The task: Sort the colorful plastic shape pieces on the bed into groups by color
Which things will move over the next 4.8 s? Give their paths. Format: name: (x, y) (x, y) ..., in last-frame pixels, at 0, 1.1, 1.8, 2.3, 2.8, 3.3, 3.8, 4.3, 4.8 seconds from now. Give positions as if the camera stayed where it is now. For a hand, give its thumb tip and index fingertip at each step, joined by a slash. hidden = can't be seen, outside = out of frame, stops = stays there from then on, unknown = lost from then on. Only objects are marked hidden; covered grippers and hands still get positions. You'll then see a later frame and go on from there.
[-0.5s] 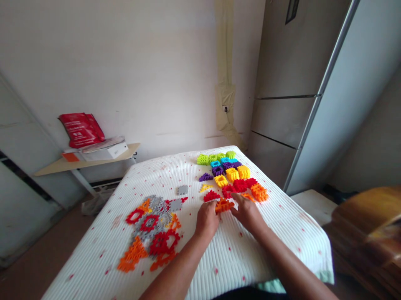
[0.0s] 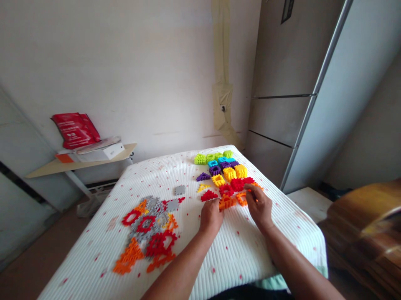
orange square piece: (141, 207) (141, 207) (141, 207) (141, 207) (141, 207) (141, 207) (143, 204) (155, 204) (169, 204)
left hand: (219, 209)/(220, 202) (139, 217)/(145, 212) (142, 212)/(140, 208) (139, 210)/(139, 204) (124, 211)/(128, 205) (135, 209)/(140, 205) (144, 207)/(140, 208) unknown
right hand: (250, 193)/(245, 188) (195, 235)/(191, 239) (176, 246)/(177, 244) (177, 243)/(180, 242) (176, 241)/(179, 244) (175, 241)/(178, 245) (175, 241)/(179, 244) (175, 240)/(178, 245) (186, 214)/(184, 214)

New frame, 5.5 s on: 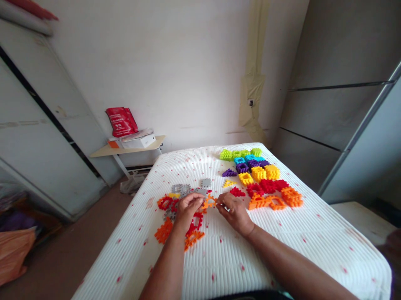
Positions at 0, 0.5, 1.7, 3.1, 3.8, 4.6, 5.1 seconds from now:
orange square piece: (211, 203) (211, 206) (270, 200) (276, 203) stops
red triangle piece: (209, 192) (209, 192) (209, 192) (209, 192) (202, 190) (202, 190) (220, 186)
left hand: (202, 200)/(203, 198) (208, 205)/(208, 203) (202, 198)/(200, 196) (201, 198)/(202, 200) (199, 198)/(202, 199) (194, 193)/(197, 189) (198, 194)/(197, 188)
right hand: (218, 205)/(216, 206) (216, 210)/(214, 200) (264, 199)/(261, 198) (221, 210)/(213, 208) (209, 191)/(207, 193) (206, 193)/(203, 186) (226, 189)/(221, 184)

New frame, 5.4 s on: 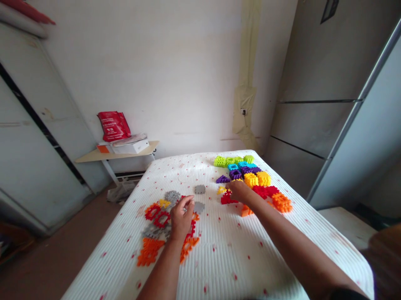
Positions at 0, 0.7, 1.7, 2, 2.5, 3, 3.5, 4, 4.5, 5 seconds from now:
gray solid square piece: (200, 189) (200, 189) (198, 187) (195, 188) (192, 180) (188, 183) (182, 187) stops
gray solid square piece: hidden hidden hidden hidden (194, 192) (194, 192) (193, 192) (193, 180) (194, 184) (194, 186)
left hand: (192, 202)/(194, 198) (191, 202)/(194, 199) (188, 201)/(190, 198) (185, 200)/(187, 197) (180, 199)/(182, 196) (179, 199)/(182, 196) stops
right hand: (233, 194)/(227, 190) (219, 193)/(215, 189) (201, 193)/(199, 182) (198, 194)/(197, 185) (198, 185)/(197, 179) unknown

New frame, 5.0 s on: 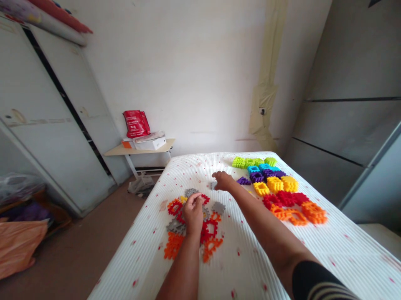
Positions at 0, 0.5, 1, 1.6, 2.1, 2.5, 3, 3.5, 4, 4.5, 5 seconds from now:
gray solid square piece: (218, 208) (217, 204) (214, 182) stops
gray square window piece: (191, 193) (191, 193) (191, 193) (191, 193) (191, 193) (191, 193) (196, 189) (217, 197) stops
left hand: (200, 197)/(201, 194) (201, 197)/(201, 194) (198, 196)/(199, 193) (198, 196)/(199, 194) (180, 195)/(179, 192) (175, 198)/(172, 192) (178, 197)/(176, 192) (195, 202)/(197, 197) (200, 206)/(200, 203) (197, 208)/(199, 202) (196, 206)/(197, 200)
right hand: (216, 192)/(212, 181) (221, 212)/(216, 199) (218, 188)/(212, 179) (218, 190)/(211, 181) (218, 192)/(211, 180) (197, 193)/(197, 186) (199, 191)/(200, 189) (219, 192)/(222, 191) (216, 201)/(220, 194) (207, 202)/(202, 197) (205, 203)/(201, 193)

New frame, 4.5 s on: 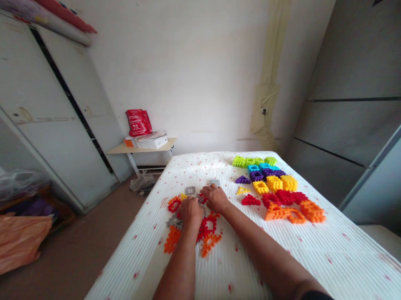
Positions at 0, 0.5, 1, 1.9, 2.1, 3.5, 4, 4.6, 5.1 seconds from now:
red square piece: (203, 198) (203, 196) (243, 185) (284, 195) (284, 195) (282, 195) (284, 195) (287, 196) (287, 196)
red square grid piece: (199, 230) (199, 230) (199, 230) (199, 230) (199, 229) (237, 200) (238, 207) stops
left hand: (196, 205)/(199, 200) (195, 204)/(197, 198) (197, 204)/(198, 201) (192, 213)/(197, 210) (196, 233)/(196, 227) (235, 208)/(230, 195) (234, 214)/(232, 199) (233, 213)/(230, 196) (228, 205)/(226, 202)
right hand: (207, 200)/(202, 195) (204, 201)/(201, 192) (248, 191)/(239, 183) (291, 201)/(281, 191) (291, 202)/(281, 192) (290, 202)/(280, 189) (268, 205)/(261, 200) (242, 206)/(238, 198) (233, 217)/(234, 201)

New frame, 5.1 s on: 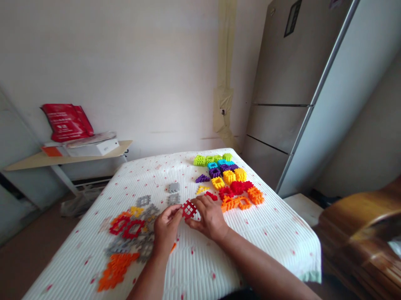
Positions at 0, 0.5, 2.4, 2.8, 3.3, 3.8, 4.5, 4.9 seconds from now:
red square grid piece: (189, 210) (221, 181) (246, 187) (246, 187) (246, 187) (246, 187) hidden hidden
red square frame piece: (120, 225) hidden (116, 228) (119, 214) (190, 208) (193, 213) (226, 189) (226, 191)
left hand: (183, 209)/(182, 206) (179, 207)/(176, 201) (123, 231)/(119, 229) (124, 222)/(114, 214) (188, 217)/(188, 207) (191, 223)/(192, 210) (186, 219)/(182, 204) (186, 219)/(182, 204)
right hand: (188, 220)/(189, 203) (218, 187)/(221, 181) (192, 231)/(195, 229) (189, 236)/(192, 229) (198, 206)/(197, 202) (202, 207)/(197, 206) (229, 180)/(228, 180) (228, 183)/(227, 181)

